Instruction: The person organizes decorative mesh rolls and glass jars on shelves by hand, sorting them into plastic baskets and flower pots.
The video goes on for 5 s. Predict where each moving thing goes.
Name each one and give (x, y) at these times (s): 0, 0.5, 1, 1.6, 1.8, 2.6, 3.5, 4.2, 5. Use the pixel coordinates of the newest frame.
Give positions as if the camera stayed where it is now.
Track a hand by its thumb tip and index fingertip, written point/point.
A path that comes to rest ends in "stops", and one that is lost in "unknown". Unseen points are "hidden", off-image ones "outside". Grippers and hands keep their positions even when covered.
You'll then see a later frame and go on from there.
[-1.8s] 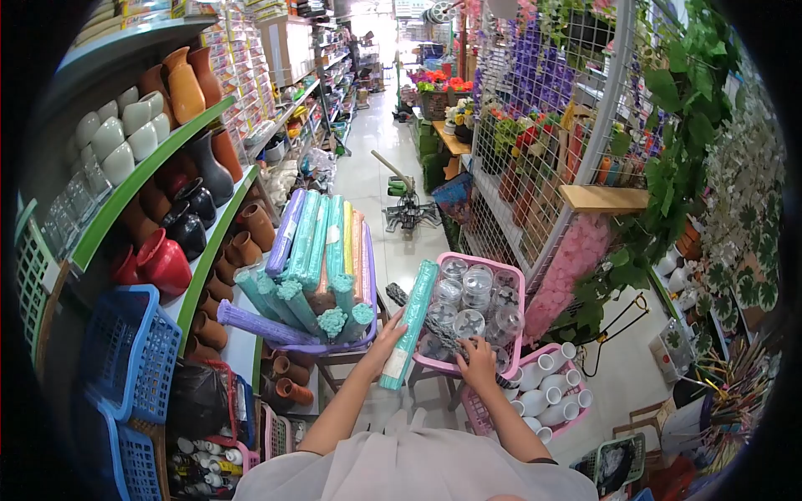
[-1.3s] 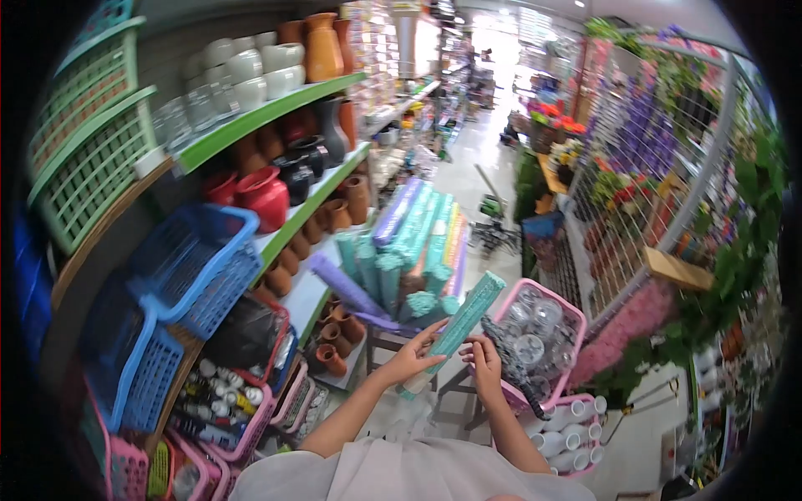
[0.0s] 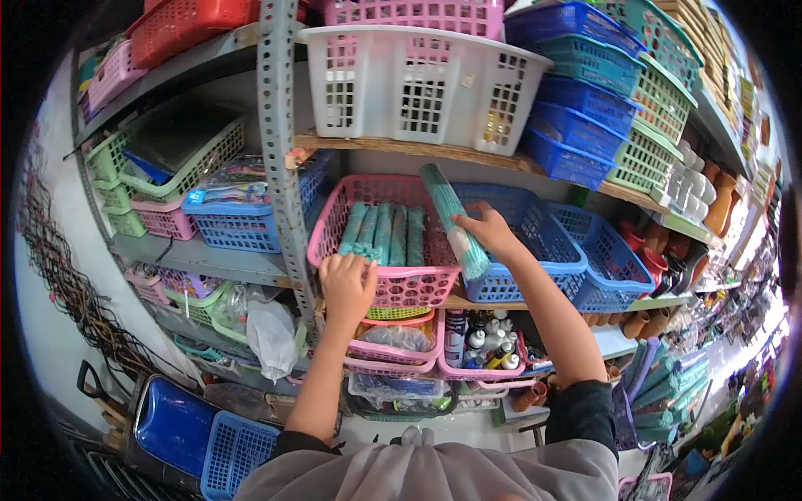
teal wrapped roll: (454, 222) (432, 231) (426, 235) (426, 235) (426, 235) (426, 238) (475, 241) hidden hidden
teal wrapped roll: (660, 434) (660, 434) (660, 434) (660, 434) (660, 434) (660, 434) (660, 434) (660, 434) (681, 450)
left hand: (373, 265)/(364, 268) (372, 266)/(361, 269) (371, 264)/(362, 267) (372, 267)/(362, 270) (372, 267)/(362, 269) (373, 269)/(362, 268) (564, 314)/(570, 312) (649, 421)/(653, 420) (652, 454)/(666, 433)
right hand: (454, 219)/(470, 209) (421, 233)/(422, 217) (425, 249)/(422, 222) (418, 235)/(417, 216) (412, 233)/(410, 214) (403, 241)/(401, 226) (596, 357)/(594, 345) (661, 449)/(668, 448) (691, 453)/(699, 450)

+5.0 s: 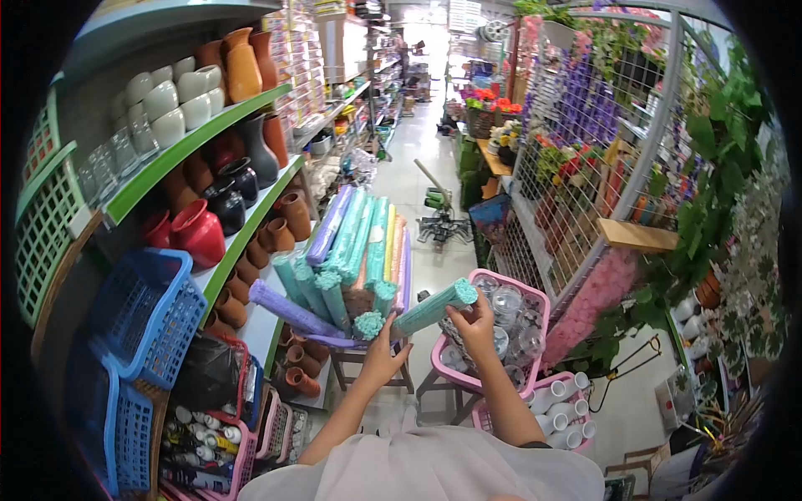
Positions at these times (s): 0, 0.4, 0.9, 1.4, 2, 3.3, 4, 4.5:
teal wrapped roll: (434, 309) (479, 320) (470, 313) (469, 309) (480, 313) (496, 335) stops
gray fluffy duster: (461, 341) (461, 341) (461, 341) (472, 353) (480, 330) (552, 313) (465, 373) (481, 359)
left hand: (410, 346)/(393, 314) (454, 356)/(449, 326) (469, 357)/(461, 328) (456, 321)/(473, 336) (463, 324)/(482, 332) (476, 342)/(488, 341) (467, 341)/(484, 342) (474, 345)/(481, 338)
right hand: (448, 308)/(457, 287) (498, 313)/(507, 294) (511, 337)/(513, 336) (487, 380)/(498, 368) (518, 397)/(530, 382) (553, 391)/(564, 388) (525, 414)/(537, 401) (528, 413)/(538, 401)

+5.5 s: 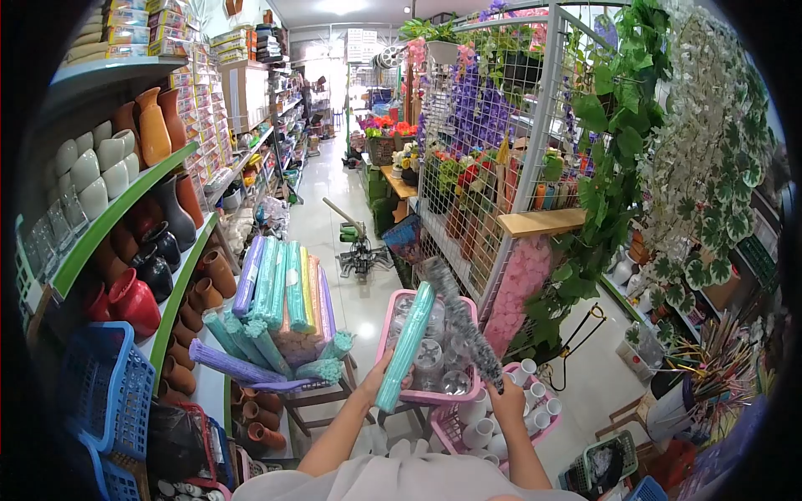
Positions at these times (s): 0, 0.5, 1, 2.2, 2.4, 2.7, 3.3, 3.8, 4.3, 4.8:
teal wrapped roll: (407, 346) (406, 344) (411, 341) (401, 356) (409, 347) (410, 352) (388, 353) (383, 351) (389, 348) (354, 336)
gray fluffy duster: (462, 322) (462, 322) (421, 351) (448, 329) (419, 365) (420, 354) (425, 340) (408, 369) (421, 377) (421, 377)
left hand: (388, 348)/(412, 356) (394, 349)/(400, 342) (395, 349)/(404, 342) (391, 353)/(402, 351) (390, 353)/(401, 353) (397, 359)/(401, 352) (375, 357)/(384, 355) (371, 356)/(379, 352) (382, 364)/(375, 345) (348, 395)/(332, 368)
right hand: (487, 386)/(497, 381) (487, 388)/(495, 378) (479, 391)/(488, 384) (484, 389)/(493, 382) (477, 401)/(483, 389) (473, 397)/(481, 387) (450, 376)/(459, 361) (440, 390)/(446, 375) (395, 371)/(392, 360) (352, 387)/(352, 360)

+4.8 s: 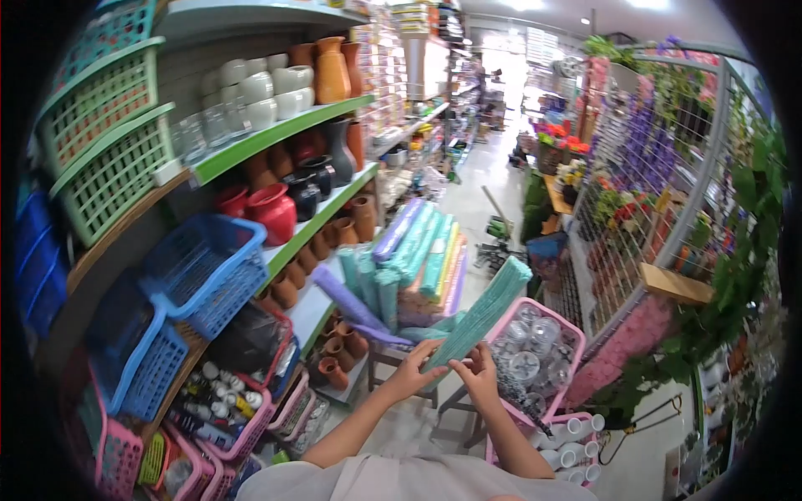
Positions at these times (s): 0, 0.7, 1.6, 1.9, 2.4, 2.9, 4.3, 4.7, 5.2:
teal wrapped roll: (477, 319) (214, 412) hidden hidden (87, 440) hidden hidden hidden hidden
teal wrapped roll: (424, 334) (424, 334) (424, 334) (424, 334) (424, 334) (424, 334) (424, 334) (427, 338) (393, 309)
left hand: (445, 369)/(443, 339) (226, 471)/(204, 445) unknown
right hand: (452, 363)/(465, 340) (225, 454)/(220, 425) unknown

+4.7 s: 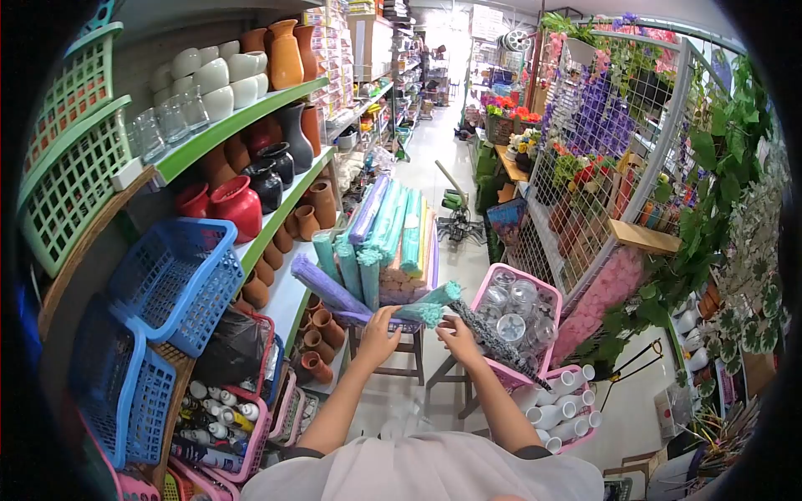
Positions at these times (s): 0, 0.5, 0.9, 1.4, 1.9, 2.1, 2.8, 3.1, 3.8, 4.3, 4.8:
teal wrapped roll: (417, 313) (379, 289) (371, 266) (440, 279) (476, 294) (479, 299) (487, 311) (495, 313) (515, 302) (518, 286) (504, 291)
gray fluffy duster: (495, 342) (495, 342) (495, 342) (495, 342) (493, 341) (494, 345) (542, 286) (501, 313) (534, 296) (531, 296) (527, 302)
left hand: (400, 329)/(399, 308) (393, 294)/(382, 282) (376, 266)/(363, 249) (434, 261)/(441, 258) (474, 310)/(478, 308) (473, 307)/(481, 312) (474, 306)/(489, 308) (481, 309)/(494, 325) (504, 299)/(514, 314) (506, 279)/(524, 296) (496, 286)/(507, 302)
right hand: (436, 330)/(443, 316) (455, 334)/(451, 325) (453, 329)/(451, 324) (460, 345)/(462, 323) (518, 355)/(525, 351) (516, 372)/(528, 364) (544, 361)/(547, 360) (541, 373)/(548, 366) (564, 361)/(572, 355) (569, 349)/(578, 347) (558, 358)/(566, 354)

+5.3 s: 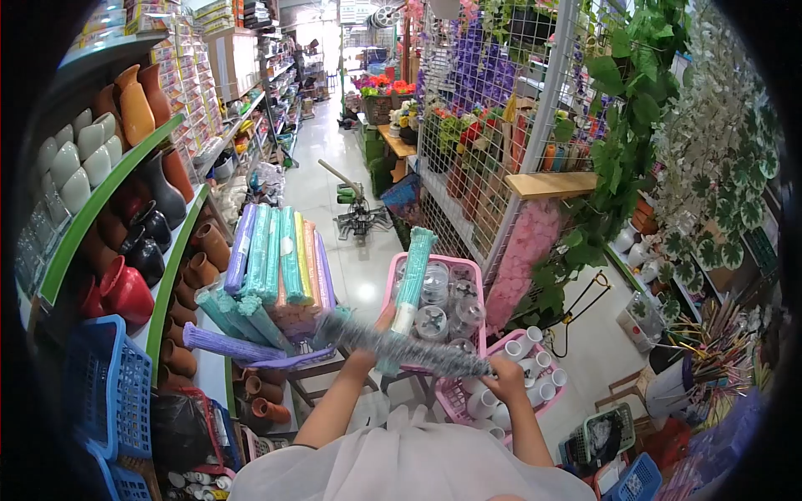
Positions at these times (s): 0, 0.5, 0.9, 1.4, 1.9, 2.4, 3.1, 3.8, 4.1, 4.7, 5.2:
teal wrapped roll: (407, 298) (417, 308) (413, 312) (419, 319) (409, 327) (392, 324) (395, 347) (220, 448) hidden hidden hidden
gray fluffy duster: (405, 348) (487, 279) (416, 339) (455, 291) (477, 277) (413, 338) (389, 335) (389, 335) (389, 335) hidden hidden
left hand: (392, 307)/(408, 307) (399, 309)/(415, 314) (397, 314)/(401, 305) (402, 318)/(411, 311) (394, 329)/(399, 317) (376, 326)/(382, 314) (372, 387)/(366, 346) (228, 483)/(193, 461) unknown
right hand: (481, 375)/(485, 361) (504, 351)/(510, 347) (484, 373)/(491, 361) (486, 357)/(497, 353) (491, 340)/(501, 338) (452, 367)/(449, 350) (427, 328)/(410, 317) (237, 414)/(220, 394) outside/(145, 500) unknown

